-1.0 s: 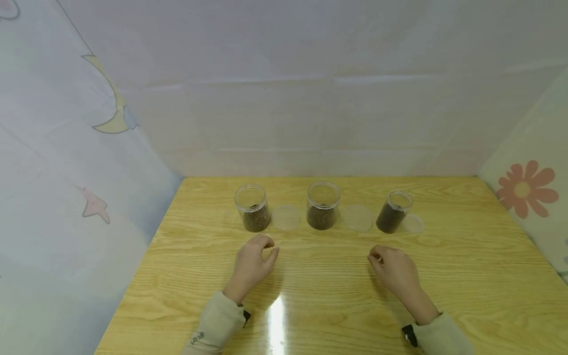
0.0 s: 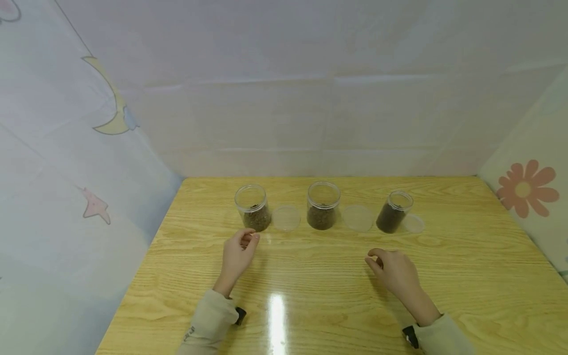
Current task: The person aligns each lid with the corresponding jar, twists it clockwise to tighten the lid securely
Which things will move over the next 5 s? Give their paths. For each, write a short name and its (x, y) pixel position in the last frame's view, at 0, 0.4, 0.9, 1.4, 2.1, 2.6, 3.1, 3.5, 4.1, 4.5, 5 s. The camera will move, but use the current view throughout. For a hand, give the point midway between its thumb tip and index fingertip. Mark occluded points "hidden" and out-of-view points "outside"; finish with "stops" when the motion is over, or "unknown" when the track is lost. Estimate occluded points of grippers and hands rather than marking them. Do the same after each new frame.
left hand: (263, 234) (253, 231) (249, 224) (249, 221) (252, 214) (255, 210) (257, 207) stops
right hand: (373, 259) (374, 259) (375, 259) (375, 261) (376, 262) (375, 261) (374, 261) (373, 262) (357, 254) (346, 250) (335, 247)

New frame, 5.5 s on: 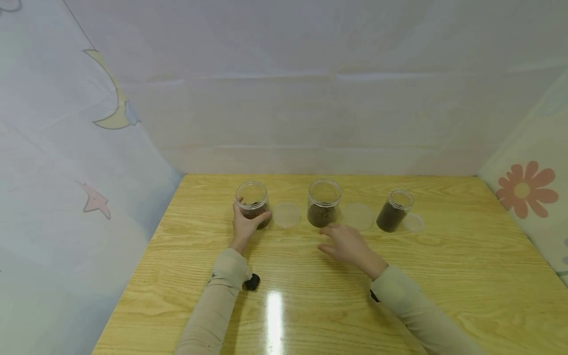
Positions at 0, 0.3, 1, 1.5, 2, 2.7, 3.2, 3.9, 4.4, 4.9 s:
right hand: (325, 243) (320, 237) (304, 231) (296, 230) (289, 224) (284, 217) stops

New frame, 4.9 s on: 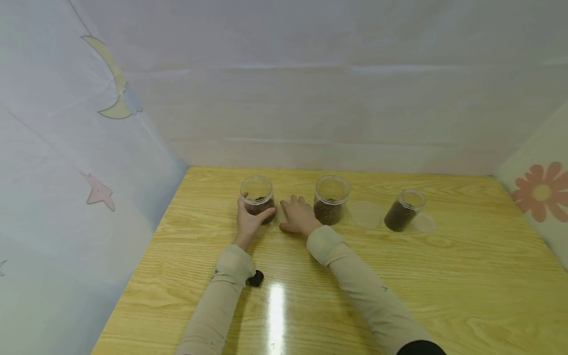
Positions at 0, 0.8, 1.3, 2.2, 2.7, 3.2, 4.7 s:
wide clear jar of coffee beans: (258, 199) (258, 202) (259, 206) (260, 211) (259, 215) (261, 217) (263, 221)
large translucent round lid: (290, 215) (291, 224) (294, 230) (298, 235) (301, 239) (305, 242) (313, 246)
left hand: (265, 200) (265, 204) (266, 207) (267, 213) (268, 216) (269, 219) (272, 223)
right hand: (286, 214) (288, 223) (289, 230) (293, 237) (298, 241) (301, 243) (308, 246)

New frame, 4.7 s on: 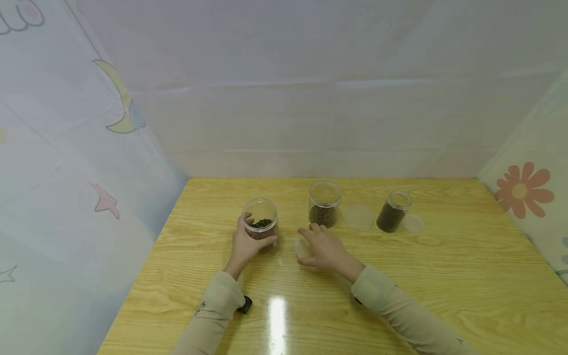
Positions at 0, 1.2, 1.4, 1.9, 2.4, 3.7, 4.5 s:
wide clear jar of coffee beans: (261, 224) (266, 228) (266, 228) (268, 229) (270, 231) (277, 231) (280, 233)
large translucent round lid: (308, 246) (314, 249) (315, 249) (318, 250) (321, 250) (329, 250) (336, 251)
left hand: (269, 226) (274, 230) (274, 230) (277, 232) (279, 233) (284, 233) (289, 235)
right hand: (304, 247) (310, 249) (311, 250) (313, 251) (316, 251) (325, 250) (333, 251)

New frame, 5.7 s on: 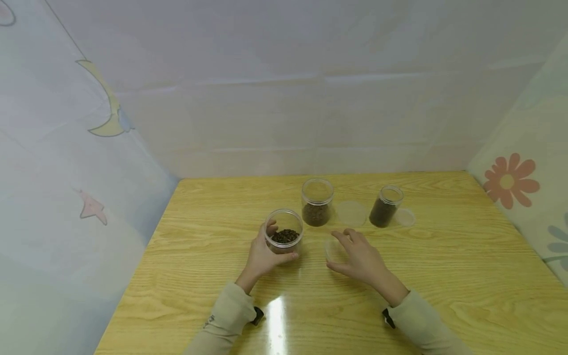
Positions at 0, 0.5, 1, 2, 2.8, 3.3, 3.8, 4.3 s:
wide clear jar of coffee beans: (284, 235) (288, 236) (291, 237) (298, 240) (303, 243) (307, 247) stops
large translucent round lid: (340, 249) (344, 249) (347, 250) (354, 251) (357, 251) (359, 250) (359, 243) (351, 241)
left hand: (290, 237) (296, 238) (298, 239) (306, 242) (311, 245) (313, 250) stops
right hand: (336, 250) (340, 250) (343, 252) (351, 252) (353, 252) (356, 251) (356, 244) (347, 242)

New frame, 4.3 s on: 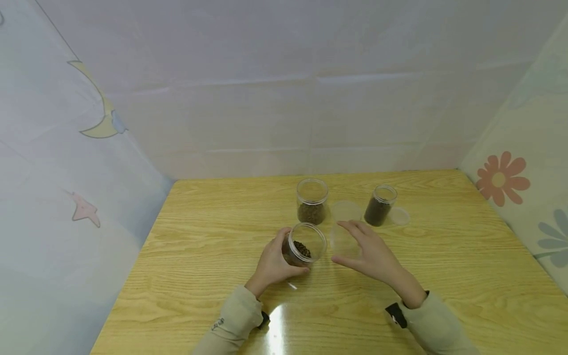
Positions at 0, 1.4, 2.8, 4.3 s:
large translucent round lid: (345, 241) (325, 244) stops
right hand: (341, 241) (321, 245) stops

